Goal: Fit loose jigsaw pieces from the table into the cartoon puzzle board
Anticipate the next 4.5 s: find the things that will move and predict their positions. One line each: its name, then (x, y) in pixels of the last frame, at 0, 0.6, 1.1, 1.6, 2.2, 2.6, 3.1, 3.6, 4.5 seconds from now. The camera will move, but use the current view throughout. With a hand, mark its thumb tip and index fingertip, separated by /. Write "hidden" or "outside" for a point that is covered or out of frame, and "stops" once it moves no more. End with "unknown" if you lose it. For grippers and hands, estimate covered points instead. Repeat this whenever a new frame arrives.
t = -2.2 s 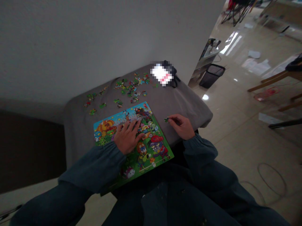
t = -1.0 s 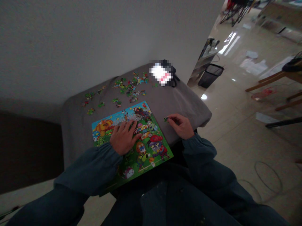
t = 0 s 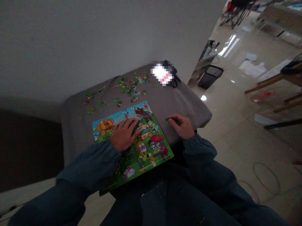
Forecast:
dark green jigsaw piece: (167, 119) (166, 119) (167, 118) (167, 119) (164, 122) (137, 124) (132, 126) (134, 123) (133, 122)
left hand: (139, 130)/(138, 121) (140, 130)/(138, 120) (140, 125)/(138, 116) (141, 121)/(139, 111) (85, 141)/(84, 133) (85, 144)/(87, 139) stops
right hand: (169, 120)/(168, 120) (169, 120)/(168, 119) (169, 120)/(168, 119) (169, 120)/(168, 119) (165, 123)/(165, 120) (139, 128)/(138, 126) (134, 128)/(132, 126) (136, 126)/(133, 120) (136, 126)/(134, 119)

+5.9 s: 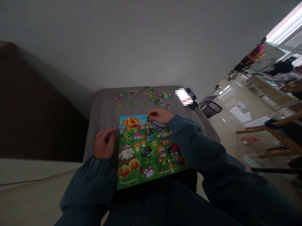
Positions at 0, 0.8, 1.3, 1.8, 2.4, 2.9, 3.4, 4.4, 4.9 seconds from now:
dark green jigsaw piece: (148, 119) (142, 127) (144, 129) hidden hidden hidden hidden hidden hidden
green and yellow jigsaw piece: (144, 104) (144, 104) (144, 104) (143, 106) (160, 147) (150, 152) (151, 149) (155, 145) (155, 144)
right hand: (149, 118)/(147, 117) (145, 133)/(141, 129) (143, 130)/(143, 126) (142, 108)/(141, 105) (162, 148)/(158, 148) (150, 158)/(147, 152) (151, 160)/(151, 151) (156, 152)/(155, 145) (156, 146)/(154, 139)

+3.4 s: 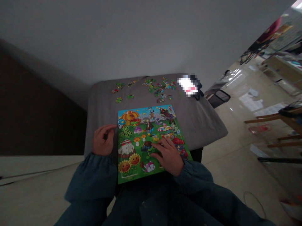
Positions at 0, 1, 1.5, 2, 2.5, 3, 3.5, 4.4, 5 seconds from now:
green and yellow jigsaw piece: (151, 144) (155, 139) stops
green and orange jigsaw piece: (118, 100) (118, 100) (118, 100) (118, 100) (117, 99) (121, 107) (123, 106) (158, 140) (158, 139)
left hand: (111, 129)/(115, 127) (112, 129)/(116, 127) (111, 129)/(115, 127) (111, 130)/(114, 127) (119, 102)/(118, 98) (120, 106)/(118, 101) (123, 106)/(122, 104) (157, 142)/(158, 140) (156, 144)/(158, 137)
right hand: (152, 154)/(151, 145) (156, 147)/(155, 139) (156, 141)/(155, 134) (167, 140)/(165, 132) (194, 131)/(192, 129) (195, 133)/(191, 131) stops

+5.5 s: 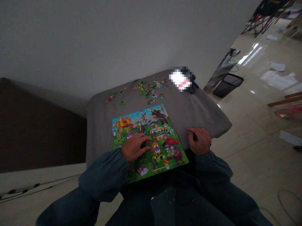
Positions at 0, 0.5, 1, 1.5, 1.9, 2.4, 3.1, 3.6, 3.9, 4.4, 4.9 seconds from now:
gray multicolored jigsaw piece: (151, 101) (151, 101) (151, 101) (151, 101) (151, 101) (151, 101) (151, 101) (151, 101) (151, 101) (153, 100) (161, 111)
left hand: (149, 148)/(151, 141) (150, 147)/(152, 141) (149, 144)/(149, 144) (148, 148)/(151, 143) (124, 133)/(128, 129) (102, 130)/(105, 129) (102, 130)/(106, 129) (102, 130)/(107, 129) (102, 131)/(107, 129) stops
right hand: (191, 132)/(187, 130) (191, 132)/(187, 130) (191, 132)/(187, 130) (191, 132)/(187, 130) (190, 131)/(186, 130) (154, 100)/(152, 97) (159, 89)/(159, 88) (159, 98)/(160, 96) (159, 97)/(157, 95) (153, 95)/(154, 92) (160, 114)/(161, 112)

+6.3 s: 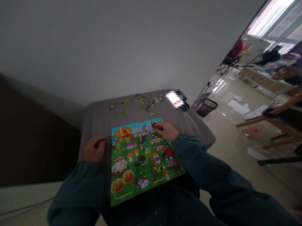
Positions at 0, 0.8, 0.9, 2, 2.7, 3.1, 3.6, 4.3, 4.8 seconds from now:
gray multicolored jigsaw piece: (154, 129) (154, 127) (154, 127) (151, 129) (151, 130) (151, 128) (145, 134) (145, 134) (137, 145)
right hand: (155, 130)/(154, 128) (155, 128)/(153, 128) (155, 128)/(153, 128) (158, 136)/(151, 131) (160, 135)/(149, 133) (160, 133)/(150, 130) (146, 134)/(144, 134) (146, 137)/(146, 135) (140, 145)/(138, 145)

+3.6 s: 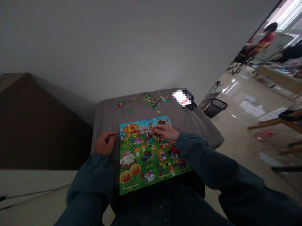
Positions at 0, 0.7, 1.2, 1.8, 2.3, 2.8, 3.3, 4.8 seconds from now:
gray multicolored jigsaw piece: (152, 129) (152, 130) (145, 140) (144, 140) (144, 139) (150, 133) (166, 122) hidden
right hand: (152, 130)/(151, 131) (153, 134)/(152, 131) (146, 141)/(144, 140) (145, 141)/(144, 141) (144, 141)/(143, 138) (151, 136)/(148, 135) (165, 125)/(163, 122) (159, 113)/(158, 110)

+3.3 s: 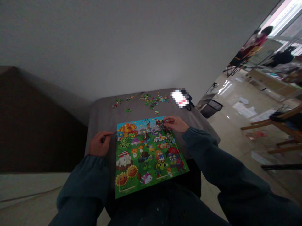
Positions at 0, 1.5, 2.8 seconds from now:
white patterned jigsaw piece: (157, 112) (156, 112) (162, 136)
right hand: (163, 125)/(161, 122) (157, 113)/(156, 110) (163, 138)/(161, 137)

